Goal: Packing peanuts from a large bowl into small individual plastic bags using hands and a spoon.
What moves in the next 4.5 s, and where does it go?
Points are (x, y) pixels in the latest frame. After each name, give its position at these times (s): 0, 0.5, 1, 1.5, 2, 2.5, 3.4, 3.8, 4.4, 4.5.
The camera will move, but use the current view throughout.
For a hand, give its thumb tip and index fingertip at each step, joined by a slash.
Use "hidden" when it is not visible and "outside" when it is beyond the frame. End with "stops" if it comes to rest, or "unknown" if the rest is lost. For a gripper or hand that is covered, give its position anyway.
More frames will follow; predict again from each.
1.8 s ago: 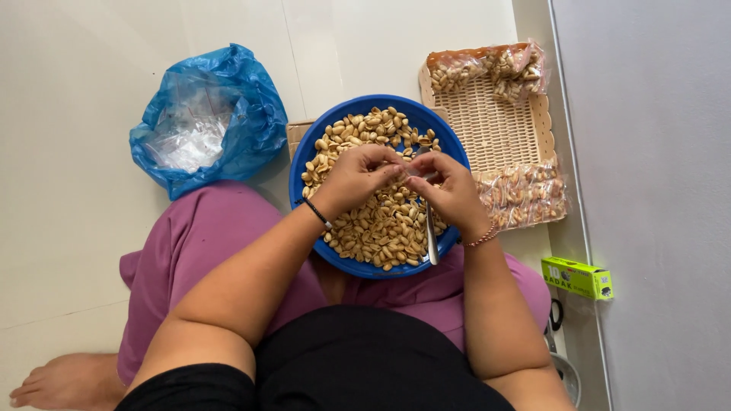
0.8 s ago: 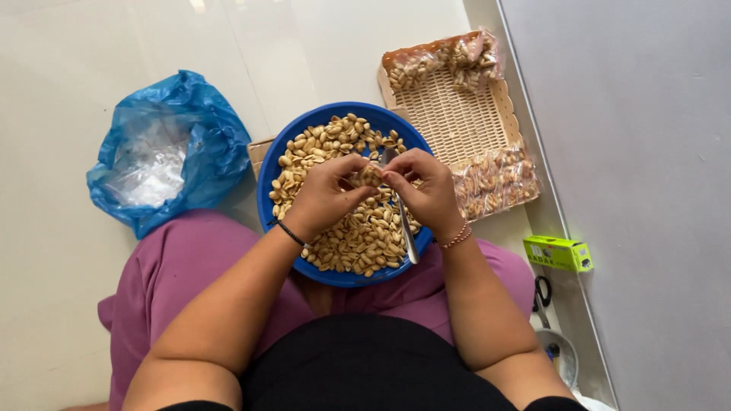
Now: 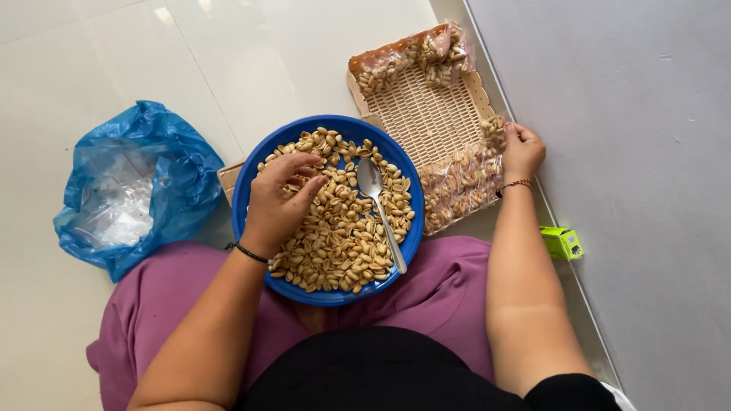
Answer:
small clear plastic bag: (493, 130) (483, 132) (478, 128) stops
small clear plastic bag: hidden hidden hidden hidden (120, 188) (307, 182) (338, 193) (338, 194) (330, 199) (329, 206)
left hand: (325, 174)/(320, 157) (325, 169)/(323, 154) (119, 152)/(107, 146) (157, 199)/(122, 177) (108, 177)/(110, 181) (305, 184)/(298, 175) (332, 188)/(332, 190) (333, 194)/(330, 196) (333, 198)/(325, 186) (346, 205)/(335, 186)
right hand: (509, 126)/(509, 124) (497, 129)/(495, 127) (496, 122)/(498, 116) (473, 142)/(468, 137) (474, 150)/(468, 146) (327, 201)/(317, 186) (340, 192)/(340, 197) (346, 195)/(332, 195) (337, 209)/(326, 209) (340, 201)/(330, 208)

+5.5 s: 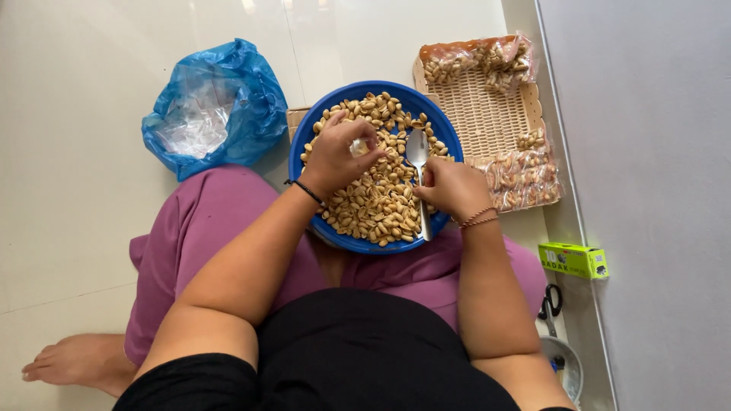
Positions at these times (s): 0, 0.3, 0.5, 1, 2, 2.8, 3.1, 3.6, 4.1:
metal spoon: (420, 183) (427, 173) (437, 172) (411, 109) (456, 102) (436, 153) (460, 154) (452, 159) (440, 159)
small clear plastic bag: (359, 147) (356, 145) (354, 145) (355, 143) (356, 139) (358, 143) (360, 145) (379, 156) (386, 159)
left hand: (384, 152)/(373, 144) (380, 149)/(371, 142) (380, 149)/(369, 141) (377, 150)/(368, 139) (380, 146)/(368, 139) (380, 148)/(373, 139) (378, 147)/(368, 139) (377, 154)/(378, 150) (383, 167)/(385, 153)
right hand: (416, 191)/(431, 190) (428, 181)/(417, 178) (448, 175)/(429, 171) (431, 152)/(432, 141) (462, 104)/(458, 101) (442, 147)/(430, 150) (479, 146)/(467, 150) (469, 151)/(460, 151) (452, 152)/(446, 155)

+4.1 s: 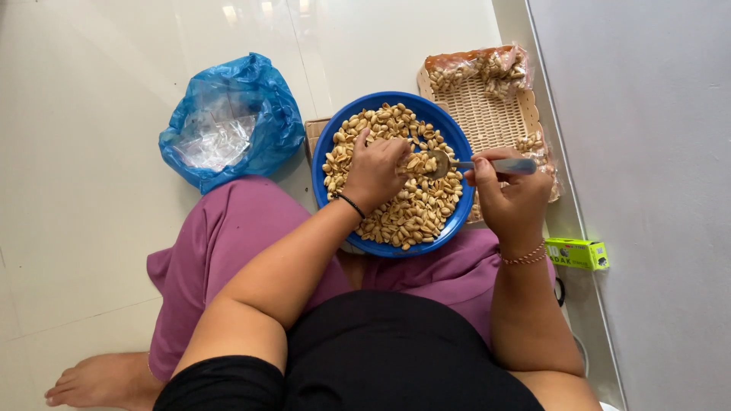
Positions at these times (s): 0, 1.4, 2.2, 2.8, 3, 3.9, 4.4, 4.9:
metal spoon: (471, 164) (471, 177) (444, 191) (425, 206) stops
small clear plastic bag: (403, 164) (402, 168) (401, 162) (399, 158) (401, 157) (415, 166) (409, 171) (378, 149)
left hand: (399, 173)/(403, 159) (413, 174)/(414, 157) (405, 156)/(419, 133) (422, 168)/(417, 119) (420, 170)/(417, 122) (429, 180)/(428, 150) (422, 173)/(416, 168) (401, 148)/(386, 147)
right hand: (482, 158)/(474, 161) (481, 173)/(472, 174) (452, 205)/(441, 198) (425, 192)/(420, 176) (403, 164)/(405, 163) (426, 164)/(428, 161) (424, 175)/(421, 170) (416, 205)/(421, 192)

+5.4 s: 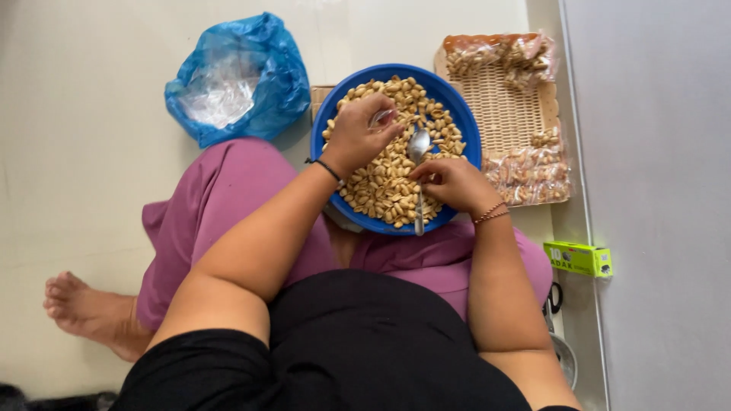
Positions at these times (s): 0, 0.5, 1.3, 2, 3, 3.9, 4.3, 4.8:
metal spoon: (418, 179) (467, 138) (477, 139) (460, 153) (454, 164) (415, 158) (413, 162) (409, 173)
small clear plastic bag: (383, 119) (386, 120) (391, 130) (402, 150) (402, 147) (387, 120) (395, 130) (425, 143)
left hand: (406, 127)/(397, 113) (401, 120)/(388, 121) (400, 131)/(394, 129) (399, 159)/(404, 140) (409, 157)/(407, 139) (394, 132)/(397, 102) (409, 148)/(413, 112) (430, 165)/(435, 127)
right hand: (427, 189)/(412, 178) (467, 136)/(466, 138) (494, 133)/(480, 135) (451, 146)/(452, 150) (439, 159)/(446, 157) (416, 176)/(412, 170) (426, 170)/(414, 161) (432, 146)/(429, 145)

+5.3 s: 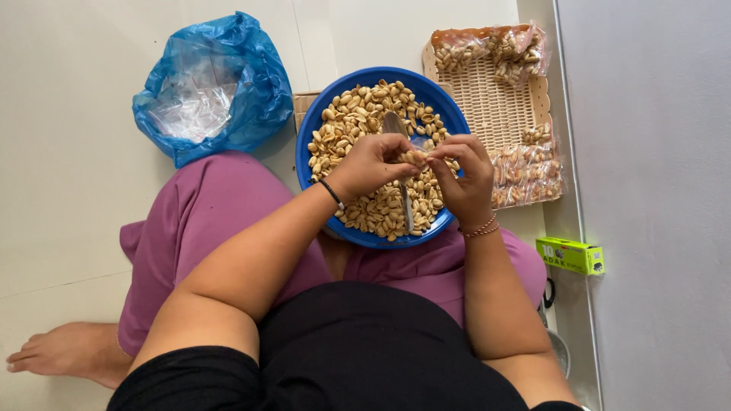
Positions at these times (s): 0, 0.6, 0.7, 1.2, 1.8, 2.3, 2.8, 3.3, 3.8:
small clear plastic bag: (416, 154) (416, 156) (412, 159) (431, 147) (536, 140) (533, 142) (540, 134) stops
left hand: (420, 174)/(420, 157) (419, 180)/(423, 154) (421, 181)/(425, 159) (422, 171)/(422, 138) (394, 128)/(398, 116) (387, 113)/(389, 105) (376, 101)/(379, 94) (365, 98)/(368, 93) (356, 103)/(359, 101)
right hand: (429, 155)/(432, 154) (430, 158)/(432, 153) (423, 162)/(426, 157) (445, 145)/(448, 147) (539, 142)/(541, 144) (537, 144)/(545, 141) (474, 146)/(475, 142) (444, 170)/(446, 165) (427, 195)/(429, 195)

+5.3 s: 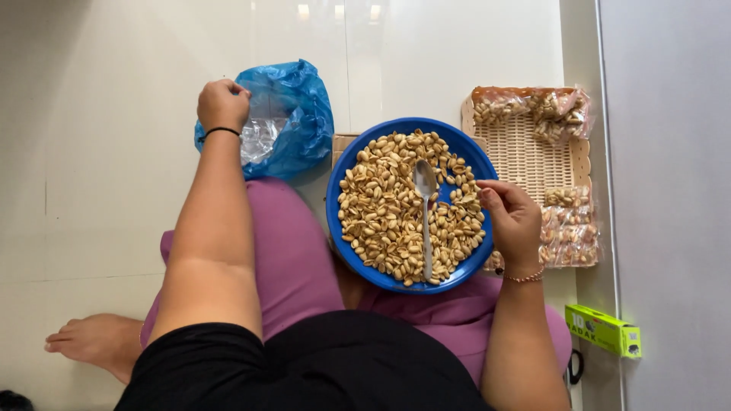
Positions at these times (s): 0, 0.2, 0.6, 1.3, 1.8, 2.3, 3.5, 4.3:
small clear plastic bag: (254, 98) (253, 97) (255, 101) (254, 125) (370, 159) (432, 199) (429, 192) (426, 205)
left hand: (248, 94)/(245, 96) (234, 92)/(238, 94) (242, 92)/(237, 97) (239, 119)/(235, 127) (369, 153)/(368, 162) (432, 201)/(436, 205) (425, 199)/(424, 203) (432, 221)/(440, 183)
right hand: (486, 188)/(480, 181) (483, 191)/(477, 184) (471, 198)/(467, 191) (462, 205)/(457, 198) (444, 208)/(444, 203) (442, 204)/(434, 202) (424, 205)/(429, 214) (435, 204)/(429, 198)

